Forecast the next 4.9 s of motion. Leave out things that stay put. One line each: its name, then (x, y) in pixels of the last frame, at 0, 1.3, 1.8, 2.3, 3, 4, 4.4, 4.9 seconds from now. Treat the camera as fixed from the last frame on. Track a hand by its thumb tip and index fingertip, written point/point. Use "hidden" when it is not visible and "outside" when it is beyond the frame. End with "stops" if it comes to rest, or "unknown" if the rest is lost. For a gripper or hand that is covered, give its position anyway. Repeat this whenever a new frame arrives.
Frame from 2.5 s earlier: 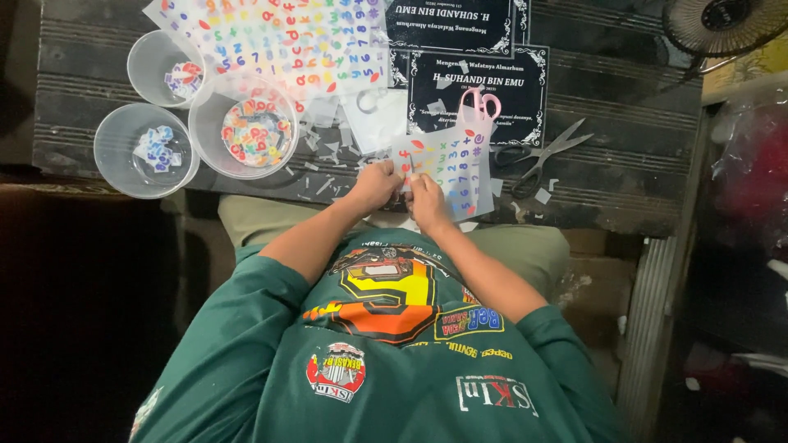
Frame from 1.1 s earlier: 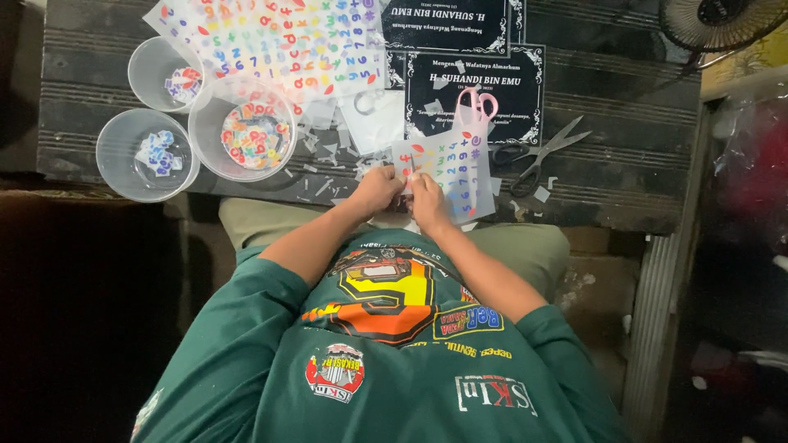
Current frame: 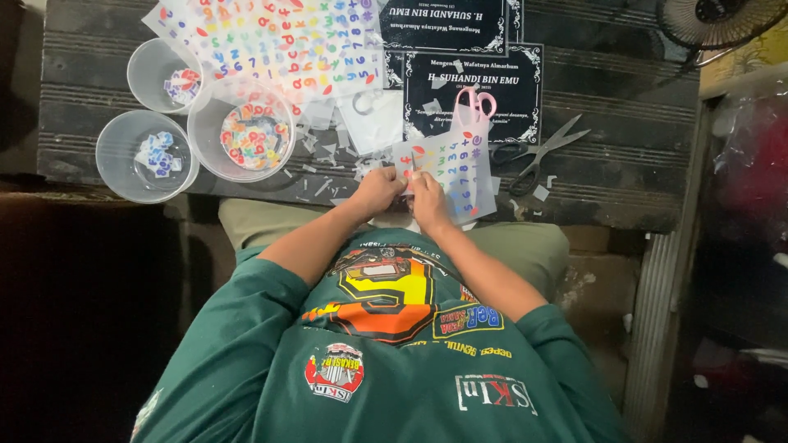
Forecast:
left hand: (403, 182)/(398, 190) (402, 164)/(398, 173) stops

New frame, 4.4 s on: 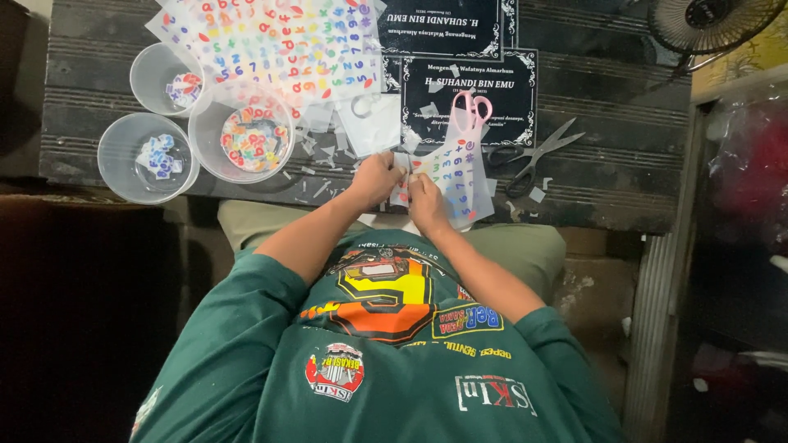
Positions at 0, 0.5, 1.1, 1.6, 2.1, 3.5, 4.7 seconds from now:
small thread snips: (411, 178) (410, 180) (410, 181) (410, 182) (410, 183) (409, 183) (428, 187)
sticker strip with red letters e and f: hidden hidden hidden hidden hidden (395, 198) (387, 173)
left hand: (400, 170)/(393, 176) (400, 171)/(394, 178) (402, 172)/(393, 179) (402, 175)/(393, 181) (401, 176)/(395, 182) (398, 178)/(392, 182) (382, 153)/(382, 154)
right hand: (417, 180)/(412, 193) (415, 179)/(410, 195) (416, 180)/(410, 194) (415, 177)/(412, 194) (416, 177)/(411, 195) (415, 175)/(410, 195) (436, 169)/(415, 177)

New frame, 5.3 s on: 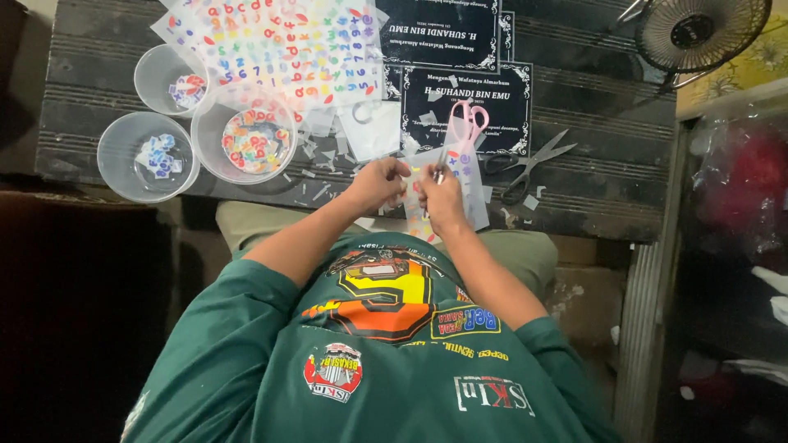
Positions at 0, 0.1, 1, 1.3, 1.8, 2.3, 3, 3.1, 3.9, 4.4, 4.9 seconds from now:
small thread snips: (435, 182) (445, 176) (435, 190) (438, 194) stops
sticker strip with red letters e and f: (409, 180) (416, 176) (428, 132) (439, 136) (449, 151) (457, 150) (458, 151) (458, 151) (460, 153) (463, 158) (463, 159)
left hand: (402, 187)/(406, 177) (401, 187)/(401, 182) (398, 135)/(400, 139) (409, 143)/(410, 139) (427, 170)/(426, 155) (429, 165)/(428, 163) (432, 174)/(430, 174) stops
right hand: (421, 171)/(423, 174) (430, 168)/(434, 169) (444, 178)/(423, 180) (445, 185)/(426, 182) (447, 183)/(426, 186) (450, 183)/(429, 197) (452, 181)/(433, 204) stops

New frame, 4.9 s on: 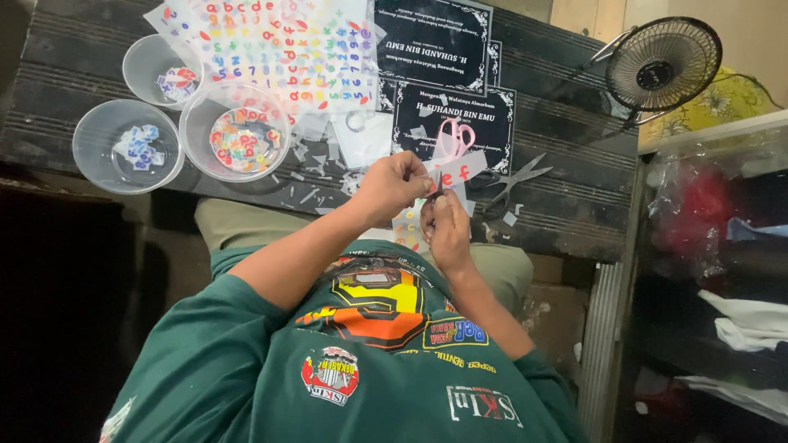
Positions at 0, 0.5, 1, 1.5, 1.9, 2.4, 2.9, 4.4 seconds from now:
sticker strip with red letters e and f: (456, 172) (456, 170) (456, 176) (455, 185) (455, 184) (457, 184) (457, 183) (457, 190)

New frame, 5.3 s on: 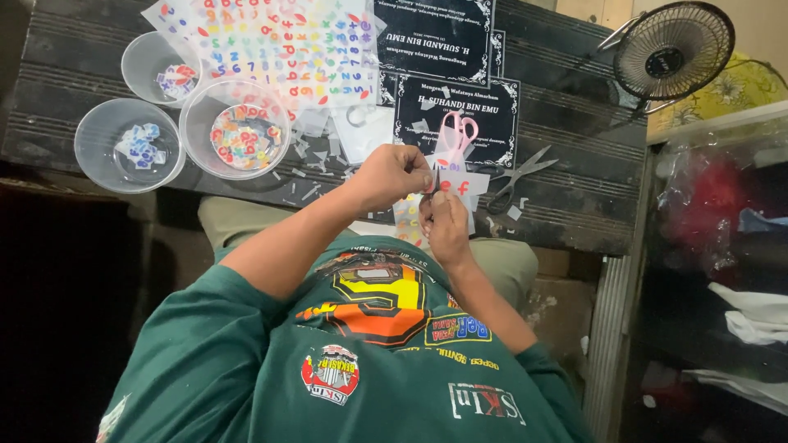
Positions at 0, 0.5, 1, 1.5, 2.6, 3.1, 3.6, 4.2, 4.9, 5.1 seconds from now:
small thread snips: (436, 194) (434, 195) (434, 195) (434, 194) (437, 193) (442, 190) (442, 190) (433, 217) (439, 214) (446, 208)
small red letter d sticker cutout: hidden hidden hidden hidden hidden hidden hidden (401, 177) (408, 178) (424, 168)
left hand: (425, 179)/(427, 179) (425, 176)/(427, 177) (425, 177)/(428, 175) (425, 178)/(426, 179) (427, 185)/(429, 185) (431, 191)/(430, 184) (430, 190)/(426, 190) (399, 179)/(395, 179) (401, 173)/(405, 170) (416, 162)/(421, 158)
right hand: (437, 191)/(426, 220) (438, 191)/(426, 218) (435, 192)/(426, 220) (435, 190)/(424, 221) (439, 189)/(426, 223) (445, 187)/(427, 223) (446, 188)/(429, 218) (435, 202)/(415, 206) (445, 201)/(430, 201) (456, 199)/(434, 191)

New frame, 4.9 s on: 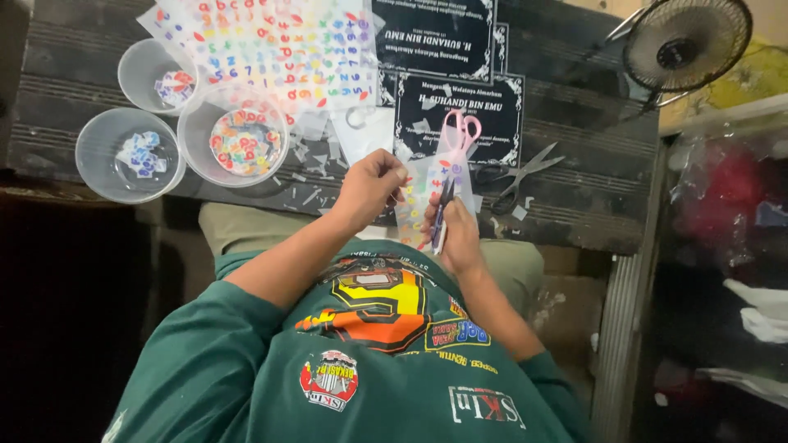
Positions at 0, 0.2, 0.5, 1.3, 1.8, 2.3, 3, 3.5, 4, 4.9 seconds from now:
small red letter d sticker cutout: (408, 180) (422, 170) (424, 183) (428, 199) stops
left hand: (400, 174)/(404, 172) (415, 165)/(420, 160) (416, 175)/(418, 166) (419, 189)/(421, 187) (422, 192)/(425, 190) (423, 194)/(427, 189) (423, 194)/(428, 188) (424, 196)/(428, 190) (423, 196)/(427, 190) (427, 187)/(429, 181)
right hand: (447, 202)/(432, 201) (456, 201)/(435, 193) (447, 211)/(417, 217) (445, 213)/(422, 213) (446, 210)/(426, 213) (445, 209)/(424, 212) (445, 210)/(424, 217) (446, 211)/(425, 218) (444, 209)/(427, 229) (444, 213)/(424, 221)

